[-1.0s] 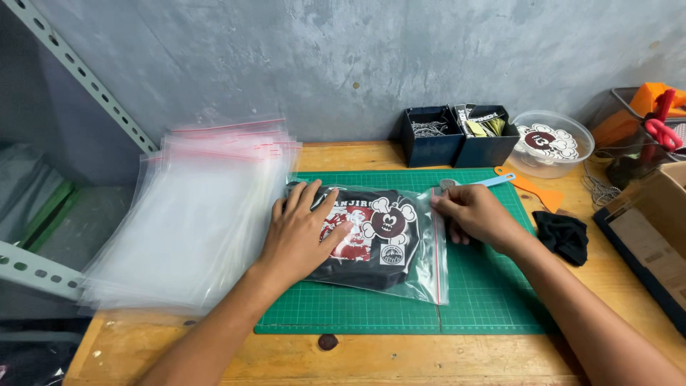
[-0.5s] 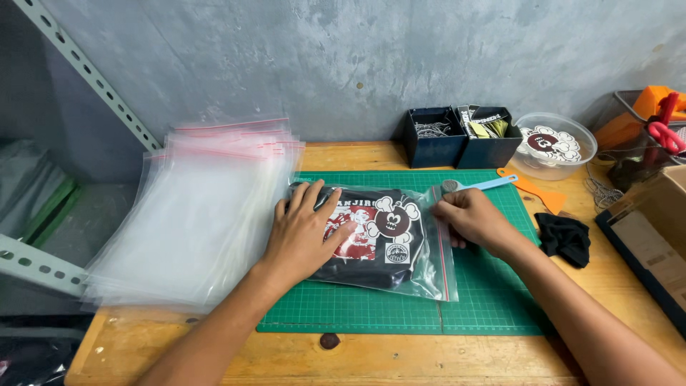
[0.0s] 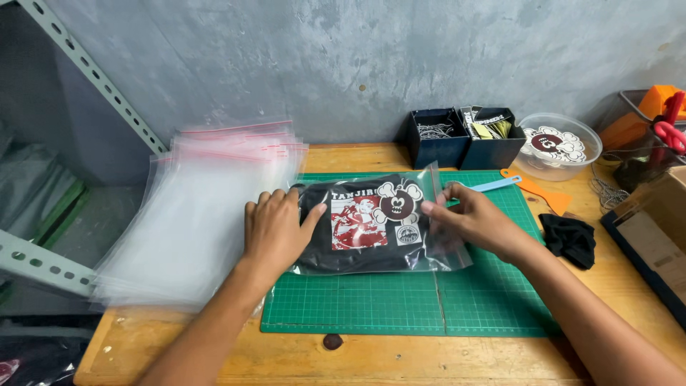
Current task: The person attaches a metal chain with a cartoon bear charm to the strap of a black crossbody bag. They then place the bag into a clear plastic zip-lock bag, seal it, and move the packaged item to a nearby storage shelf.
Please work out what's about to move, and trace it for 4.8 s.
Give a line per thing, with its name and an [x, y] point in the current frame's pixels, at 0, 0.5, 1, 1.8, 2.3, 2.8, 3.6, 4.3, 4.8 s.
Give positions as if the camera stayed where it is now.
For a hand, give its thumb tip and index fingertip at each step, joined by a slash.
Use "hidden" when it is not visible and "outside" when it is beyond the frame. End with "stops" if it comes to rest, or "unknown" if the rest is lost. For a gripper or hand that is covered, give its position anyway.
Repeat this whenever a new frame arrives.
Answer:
black printed bag in clear zip-lock packaging: [370, 224] [378, 181] [378, 184] [379, 225] [379, 227] [379, 227] [378, 201] [270, 295] outside
left hand: [320, 207]/[294, 194] [316, 172]/[317, 178] [329, 181]/[322, 187] [351, 215]/[332, 165] [368, 248]/[356, 211] [331, 203]/[318, 215] [305, 167]/[315, 184] [138, 308]/[157, 289] outside
right hand: [422, 208]/[431, 212] [437, 187]/[448, 163] [431, 189]/[437, 160] [438, 193]/[461, 178] [398, 241]/[396, 209] [438, 209]/[437, 189] [436, 180]/[435, 172] [353, 230]/[342, 218] [116, 358]/[115, 351]

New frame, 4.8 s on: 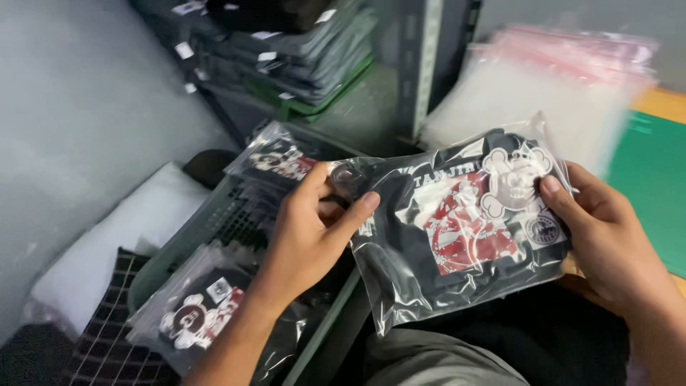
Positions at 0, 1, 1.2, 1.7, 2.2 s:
black printed bag in clear zip-lock packaging: [461, 223] [209, 315] [210, 328] [214, 332] [199, 334]
left hand: [373, 199]/[354, 200] outside [211, 374]/outside [229, 369]/[203, 368] [192, 301]/[184, 319]
right hand: [544, 182]/[521, 178] [209, 264]/[200, 260] [185, 290]/[181, 285] [168, 310]/[158, 301] [185, 281]/[171, 270]

